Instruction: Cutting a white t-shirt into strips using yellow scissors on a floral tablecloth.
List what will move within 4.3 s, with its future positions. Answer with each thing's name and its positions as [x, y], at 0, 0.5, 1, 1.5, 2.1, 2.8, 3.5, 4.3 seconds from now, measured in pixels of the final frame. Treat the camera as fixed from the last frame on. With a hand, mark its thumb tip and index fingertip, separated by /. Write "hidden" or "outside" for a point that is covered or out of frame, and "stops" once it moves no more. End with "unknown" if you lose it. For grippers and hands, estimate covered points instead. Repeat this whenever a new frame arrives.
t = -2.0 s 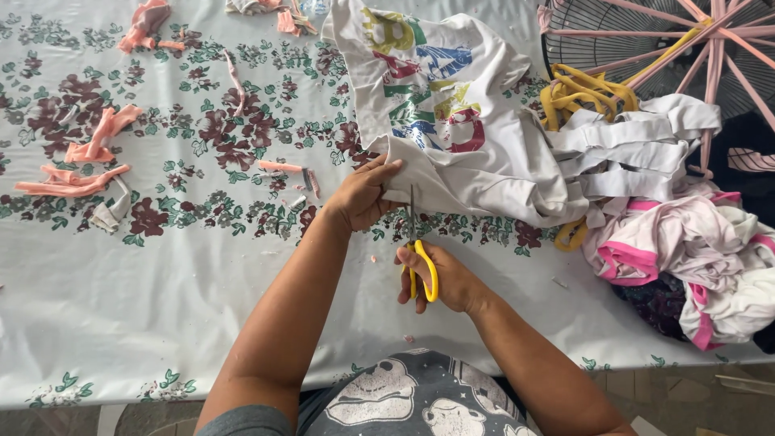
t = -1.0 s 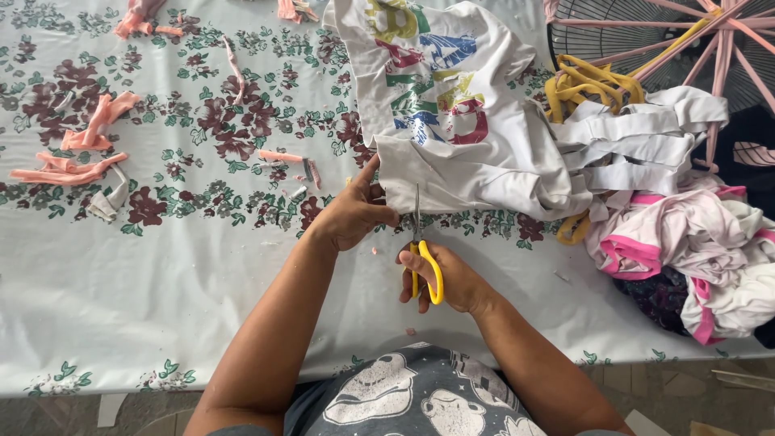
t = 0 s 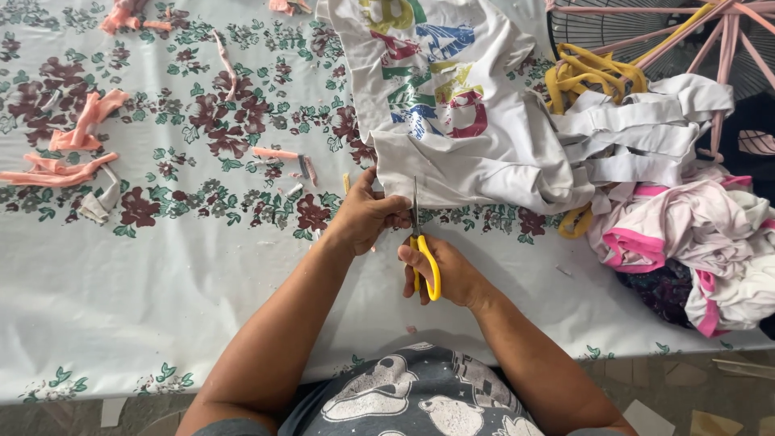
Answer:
yellow-handled scissors: [420, 243] [421, 243] [421, 242] [425, 241] [427, 238] [437, 235] [431, 240] [434, 242]
left hand: [406, 203]/[391, 169] [407, 205]/[397, 174] [409, 205]/[398, 179] [412, 205]/[401, 180] [416, 212]/[406, 191] [421, 205]/[414, 203] [420, 211]/[412, 205] [417, 235]/[411, 230]
right hand: [403, 244]/[403, 263] [405, 242]/[407, 267] [408, 243]/[416, 268] [411, 243]/[416, 267] [410, 238]/[413, 263] [421, 234]/[424, 255] [413, 241]/[421, 262] [417, 242]/[427, 272]

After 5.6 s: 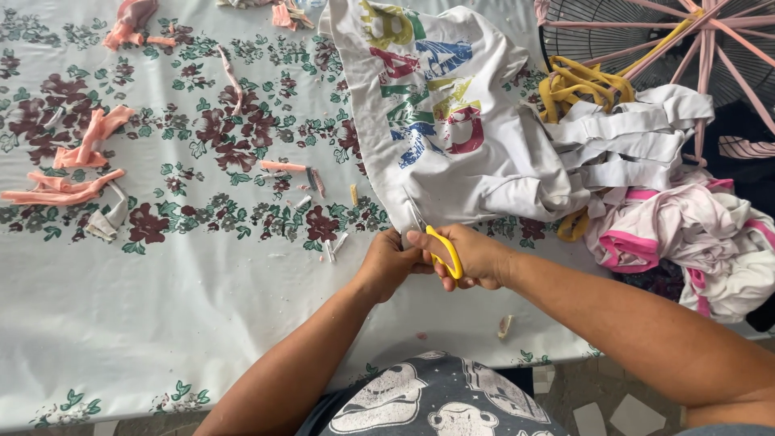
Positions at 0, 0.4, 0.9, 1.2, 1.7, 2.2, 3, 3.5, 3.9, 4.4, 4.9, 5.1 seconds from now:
yellow-handled scissors: [431, 234] [429, 227] [425, 222] [421, 217] [417, 218] [419, 220] [410, 221] [410, 217] [408, 211] [408, 204] stops
left hand: [429, 246]/[427, 241] [427, 248]/[424, 242] [426, 253]/[428, 249] [425, 259]/[428, 251] [413, 270]/[387, 264] [411, 291]/[423, 256] [417, 310]/[421, 268] [418, 313]/[431, 266] [416, 314]/[433, 267] [417, 315]/[434, 268] [395, 310]/[427, 259] [401, 321]/[427, 260]
right hand: [413, 234]/[429, 257] [410, 227]/[426, 253] [406, 224]/[425, 250] [402, 220]/[422, 246] [395, 214]/[415, 235] [397, 219]/[418, 238] [391, 219]/[410, 247] [390, 215]/[406, 242] [389, 205]/[402, 238] [388, 199]/[402, 231] [390, 192]/[400, 227] [389, 188]/[401, 223]

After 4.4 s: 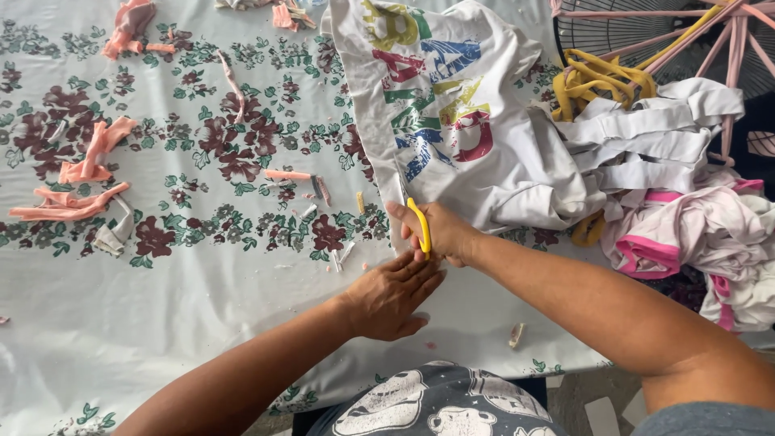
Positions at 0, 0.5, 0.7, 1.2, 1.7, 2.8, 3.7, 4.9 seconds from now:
yellow-handled scissors: [412, 208] [412, 207] [413, 204] [409, 199] [406, 187] [396, 169] [394, 155] [381, 139]
left hand: [425, 319]/[440, 272] [403, 315]/[433, 263] [410, 326]/[434, 263] [411, 325]/[433, 262] [411, 329]/[432, 264] [410, 336]/[435, 267] stops
right hand: [392, 204]/[407, 236] [393, 197]/[405, 232] [392, 193]/[406, 228] [389, 194]/[404, 225] [386, 176]/[399, 210] [373, 159]/[391, 194] [370, 145]/[388, 181] [358, 138]/[383, 167]

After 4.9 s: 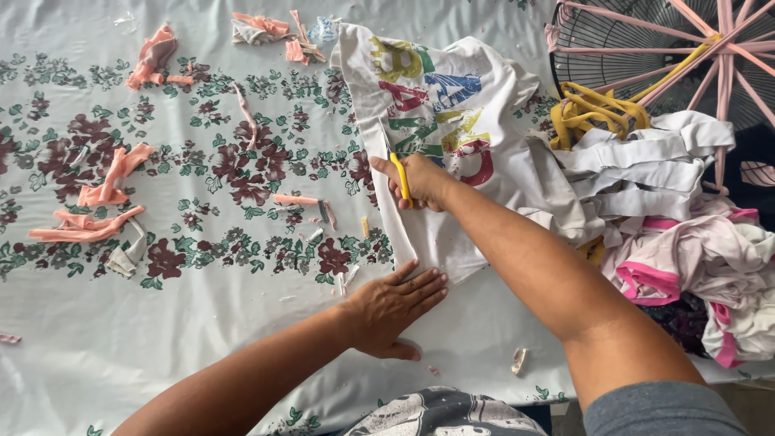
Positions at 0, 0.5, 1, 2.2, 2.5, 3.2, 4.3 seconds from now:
yellow-handled scissors: [395, 162] [396, 157] [399, 154] [406, 202] [405, 202] [399, 185] [392, 168]
white printed t-shirt: [455, 150] [457, 151] [459, 152] [461, 178] stops
left hand: [417, 356]/[443, 291] [418, 356]/[445, 292] [412, 269]/[423, 244] [435, 343]/[465, 283] [436, 343]/[466, 285] [446, 337]/[479, 320] [436, 338]/[479, 323]
right hand: [373, 161]/[396, 190] [374, 152]/[394, 184] [377, 147]/[395, 178] [383, 201]/[403, 227] [383, 199]/[401, 223] [377, 177]/[395, 209] [369, 161]/[388, 190]

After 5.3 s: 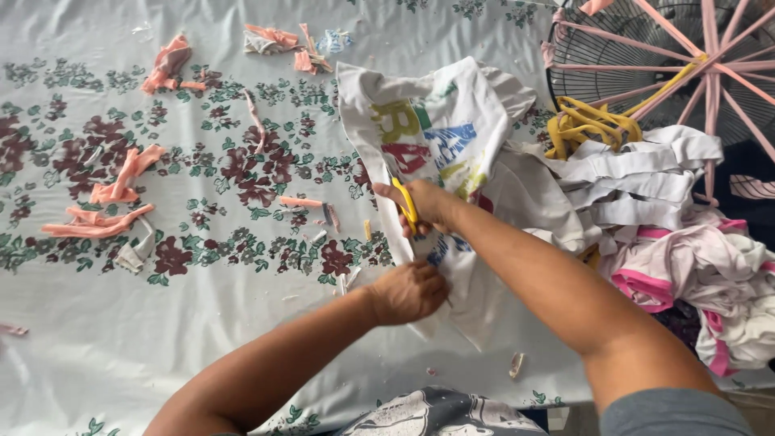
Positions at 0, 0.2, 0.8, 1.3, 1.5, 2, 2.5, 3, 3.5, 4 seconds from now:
yellow-handled scissors: [398, 189] [404, 213] [407, 212] [407, 210] [407, 213] [412, 213] [411, 218] [414, 221] [406, 209] [405, 201]
left hand: [448, 290]/[439, 293] [465, 312]/[454, 316] [423, 310]/[445, 276] [438, 340]/[468, 306] [384, 243]/[383, 226] [366, 152]/[386, 163] [380, 184]/[377, 164] [378, 191]/[376, 162] [381, 187]/[377, 155] [382, 188]/[379, 156]
right hand: [376, 185]/[398, 208] [385, 213]/[406, 232] [388, 211]/[409, 234] [386, 204]/[404, 228] [385, 206]/[402, 229] [391, 215]/[409, 236] [390, 221]/[407, 242] [394, 225]/[411, 244] [386, 215]/[404, 235] [385, 204]/[404, 225]

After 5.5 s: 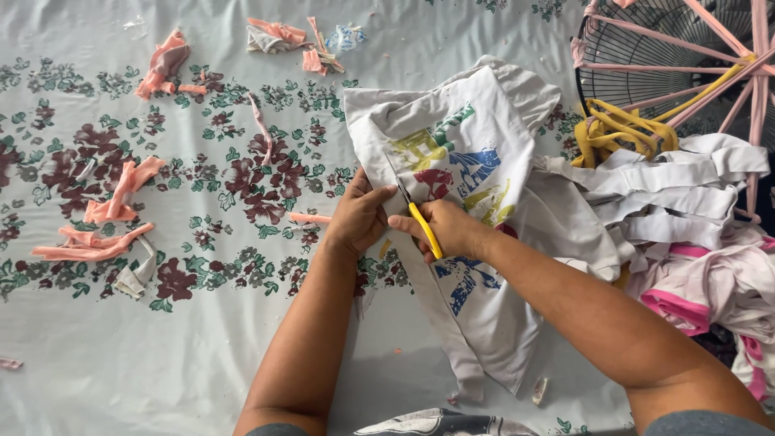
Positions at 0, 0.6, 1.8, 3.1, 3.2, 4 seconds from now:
yellow-handled scissors: [413, 208] [419, 221] [418, 224] [416, 214] [420, 224] [414, 222]
left hand: [393, 187]/[386, 161] [389, 180]/[380, 154] [380, 175]/[374, 154] [374, 173]/[360, 143] [373, 170]/[369, 150] [353, 162]/[360, 150]
right hand: [394, 219]/[410, 234] [399, 228]/[418, 252] [396, 234]/[416, 256] [398, 220]/[418, 244] [400, 231]/[423, 254] [395, 232]/[412, 252]

